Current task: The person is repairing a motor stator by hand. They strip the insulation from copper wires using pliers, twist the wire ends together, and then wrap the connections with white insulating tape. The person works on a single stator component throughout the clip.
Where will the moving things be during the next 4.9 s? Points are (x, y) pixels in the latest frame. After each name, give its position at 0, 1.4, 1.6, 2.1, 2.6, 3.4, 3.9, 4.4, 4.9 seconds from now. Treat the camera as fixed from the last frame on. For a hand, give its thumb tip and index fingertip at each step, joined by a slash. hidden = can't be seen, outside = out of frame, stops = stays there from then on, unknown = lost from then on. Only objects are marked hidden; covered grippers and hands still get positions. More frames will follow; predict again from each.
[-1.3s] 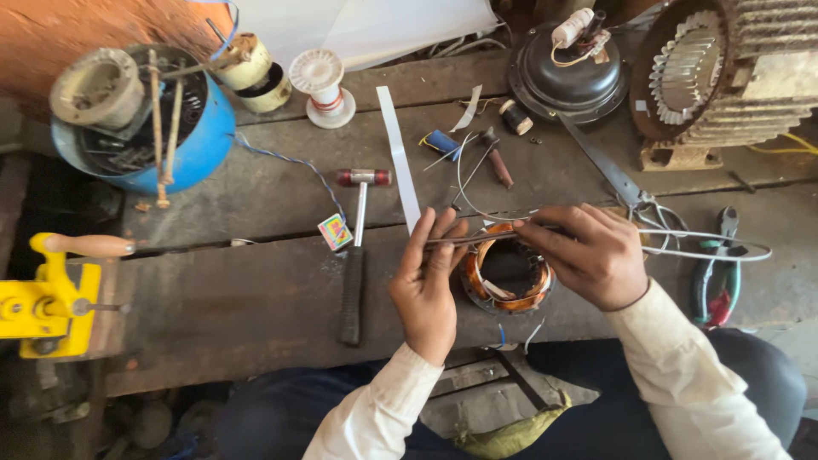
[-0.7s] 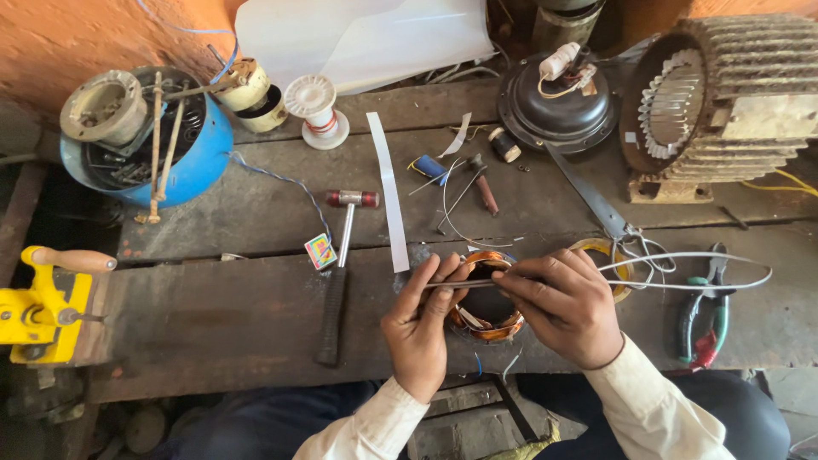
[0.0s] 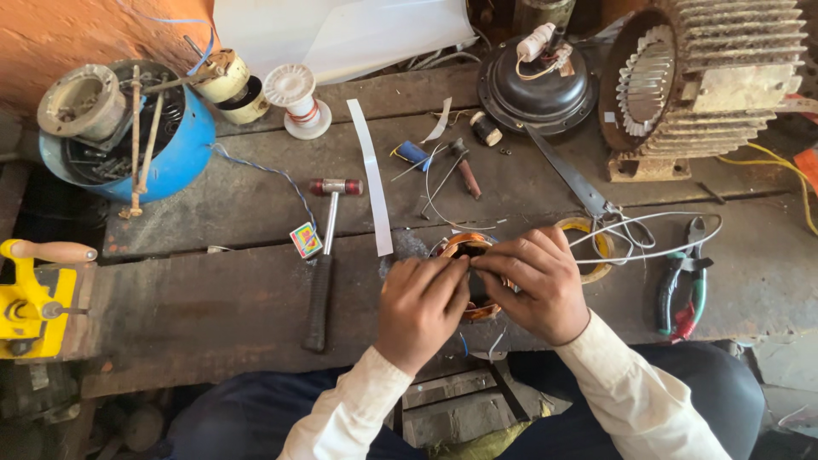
green and red handled cutting pliers: (684, 279) (507, 327) (510, 325) (515, 331) (542, 353) hidden hidden hidden hidden
long grey insulating sleeving: (601, 245) (564, 225) (595, 229) (618, 253) (671, 297) (530, 202) (586, 220) (575, 256) (549, 273)
bunch of short grey sleeve pieces: hidden hidden hidden hidden hidden hidden hidden (409, 271) (428, 283)
left hand: (466, 277)/(462, 259) (456, 290)/(457, 278) (470, 298)/(469, 286) (475, 310)/(478, 288) (534, 369)/(531, 351) (465, 297)/(461, 284) (456, 302)/(452, 280) (416, 274)/(417, 233) (436, 292)/(431, 254)
right hand: (482, 273)/(478, 256) (527, 364)/(514, 321) (529, 363)/(519, 318) (531, 352)/(523, 331) (521, 347)/(520, 314) outside (509, 293)/(474, 259) (496, 292)/(474, 255) (456, 312)/(453, 296)

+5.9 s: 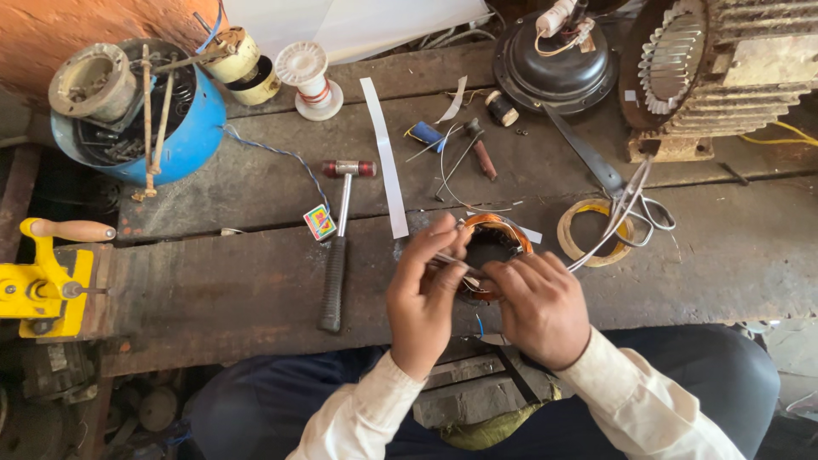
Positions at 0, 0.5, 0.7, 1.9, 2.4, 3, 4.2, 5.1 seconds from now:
green and red handled cutting pliers: hidden hidden hidden (552, 243) (527, 272) (536, 304) (549, 319) (652, 207)
long grey insulating sleeving: (585, 256) (586, 204) (585, 179) (596, 146) (648, 154) (654, 184) (755, 259) (502, 148)
bunch of short grey sleeve pieces: (450, 261) hidden hidden hidden hidden hidden hidden (403, 250)
left hand: (464, 265)/(453, 231) (458, 262)/(462, 249) (462, 258)/(482, 252) (455, 242)/(473, 245) (473, 264)/(492, 264) (476, 292)/(500, 310) (536, 317)/(529, 296) (403, 237)/(413, 215)
right hand: (495, 285)/(490, 269) (539, 285)/(558, 254) (567, 410)/(584, 396) (576, 273)/(566, 245) (551, 296)/(529, 256) (551, 312)/(549, 288) (516, 317)/(518, 291) (645, 223)/(674, 210)

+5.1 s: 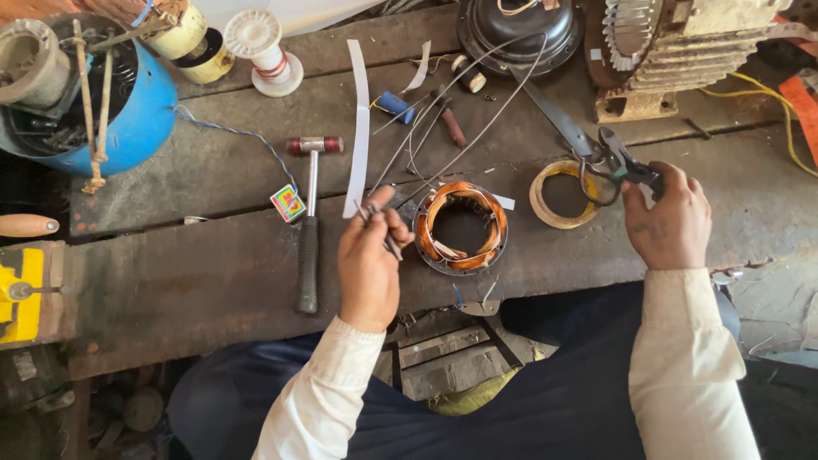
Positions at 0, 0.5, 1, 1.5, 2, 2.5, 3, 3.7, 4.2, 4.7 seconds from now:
green and red handled cutting pliers: (631, 169) (662, 189) stops
bunch of short grey sleeve pieces: (381, 230) (437, 245) (444, 245) (458, 252) (463, 265) (456, 266) (462, 263) (461, 270) (475, 276) (426, 255)
left hand: (380, 216)/(389, 193) (437, 233)/(450, 212) (448, 244)/(462, 230) (461, 256)/(478, 245) (481, 274)/(495, 273) (460, 267)/(472, 257) (466, 265)/(488, 253) (477, 277)/(493, 279) (493, 289)/(498, 280) (446, 254)/(453, 241)
right hand: (624, 186)/(653, 171) (463, 301)/(494, 287) (475, 303)/(487, 273) (474, 297)/(498, 280) (491, 293)/(494, 280) (474, 302)/(485, 272) (491, 298)/(492, 283) (490, 299)/(490, 297) (507, 291)/(499, 310) (539, 255)/(542, 249)

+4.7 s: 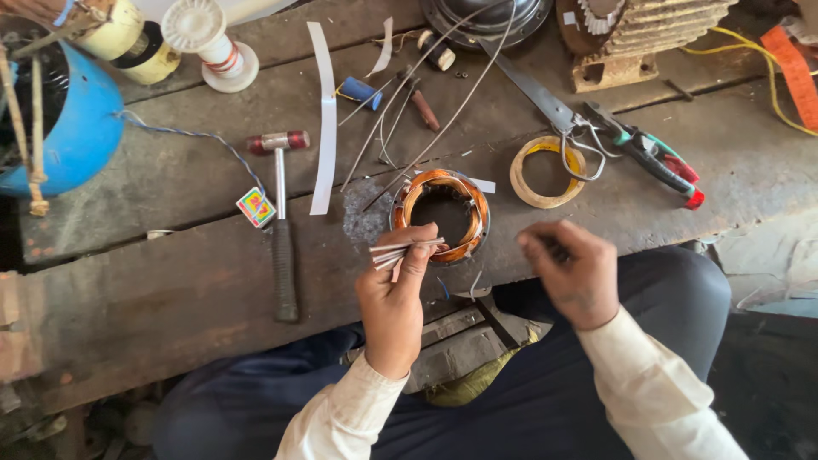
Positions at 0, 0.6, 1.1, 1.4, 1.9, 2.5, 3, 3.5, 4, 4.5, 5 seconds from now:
bunch of short grey sleeve pieces: (403, 250) (414, 252) (399, 252) (389, 248) (397, 252) (400, 255) (402, 259) (398, 251) (392, 244) (378, 239) (346, 233)
white lead wire: (474, 284) (495, 284) (471, 341) (472, 320) (481, 196) (480, 193) (473, 201) (455, 214) (440, 226) (427, 236) (423, 220)
left hand: (423, 248)/(430, 233) (428, 253)/(436, 238) (406, 249)/(419, 232) (393, 246)/(407, 228) (412, 255)/(413, 236) (426, 259)/(420, 240) (426, 263)/(420, 247) (420, 255)/(416, 238) (414, 248)/(410, 231) (409, 242)/(406, 226) (377, 232)/(371, 206)
right hand: (522, 238)/(525, 231) (506, 320)/(512, 294) (513, 408)/(494, 379) (535, 308)/(471, 270) (473, 238)/(488, 233) (461, 250)/(469, 242) (443, 257)/(457, 243) (442, 260)/(450, 249) (452, 249)/(454, 229) (452, 242)/(450, 226) (465, 231)/(465, 210)

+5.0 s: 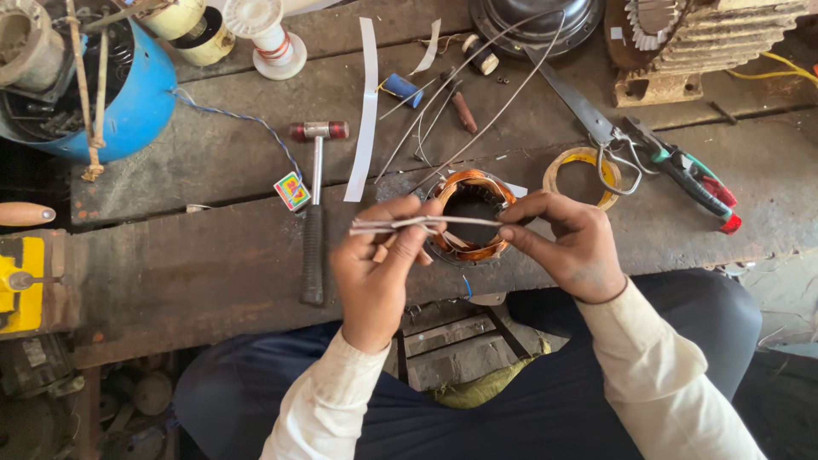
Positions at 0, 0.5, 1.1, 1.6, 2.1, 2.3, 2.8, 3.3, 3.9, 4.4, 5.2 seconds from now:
bunch of short grey sleeve pieces: (390, 226) (517, 427) (439, 329) (391, 270) (426, 271) (415, 262) (387, 256) (390, 262) (385, 254) (391, 258) hidden
white lead wire: (467, 221) (542, 287) (562, 362) (536, 333) (510, 304) stops
blue lead wire: (467, 286) (467, 286) (467, 286) (488, 301) (509, 317) (517, 347) (453, 251) (450, 244) (458, 256) (466, 252) (446, 361)
left hand: (421, 229)/(417, 203) (542, 395)/(555, 387) (549, 452)/(585, 435) (419, 280)/(411, 256) (455, 281)/(453, 266) (440, 274)/(441, 260) (403, 258)/(396, 240) (409, 264)/(395, 254) (416, 257)/(406, 244) (422, 259)/(413, 247) (459, 340)/(464, 326)
right hand: (503, 236)/(506, 216) (540, 332)/(561, 318) (544, 294)/(550, 287) (469, 305)/(484, 280) (518, 358)/(536, 324) (498, 434)/(490, 424) (476, 250)/(475, 236) (479, 251)/(483, 238) (452, 265)/(449, 255) (458, 266)/(457, 250) (499, 296)/(506, 273)

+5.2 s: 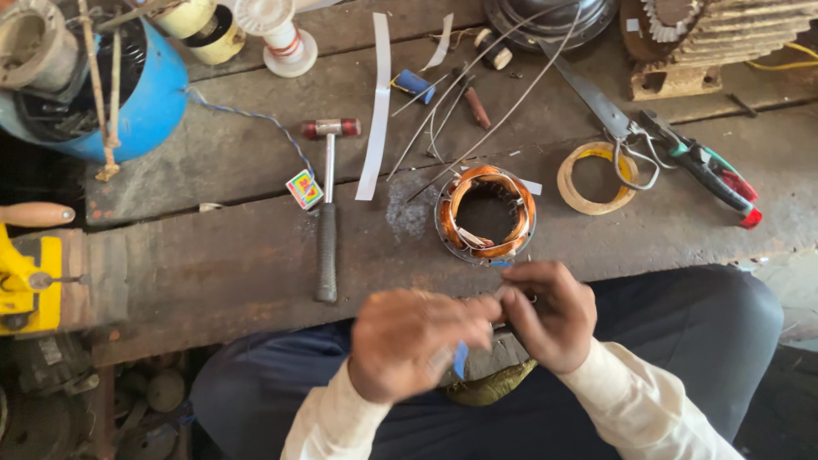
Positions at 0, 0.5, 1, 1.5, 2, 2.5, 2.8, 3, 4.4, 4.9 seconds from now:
bunch of short grey sleeve pieces: hidden hidden hidden hidden hidden (431, 281) (429, 273) (448, 287) hidden (376, 233)
copper-wound stator: (486, 213) (486, 213) (486, 213) (486, 213) (486, 213) (486, 213) (486, 213) (486, 213) (472, 219) (465, 223)
white lead wire: (526, 301) (526, 301) (526, 301) (526, 301) (526, 301) (526, 301) (526, 301) (526, 301) (499, 284) (469, 235)
blue lead wire: (460, 360) (547, 383) (543, 384) (546, 396) (515, 370) (488, 347) (475, 336) (486, 343) (396, 306) (396, 306)
left hand: (474, 339)/(480, 325) (529, 443)/(558, 437) outside/(564, 458) (446, 372)/(443, 357) (445, 302)/(428, 277) (452, 289)/(444, 274) (445, 284)/(446, 275) (456, 291)/(471, 285) (417, 249)/(416, 231) (385, 240)/(403, 220)
right hand: (512, 293)/(519, 270) (537, 322)/(552, 320) (518, 292)/(523, 287) (541, 293)/(520, 265) (451, 311)/(461, 290) (454, 341)/(457, 315) (472, 362)/(461, 317) (488, 377)/(470, 328) (504, 286)/(496, 276) (475, 274)/(477, 265)

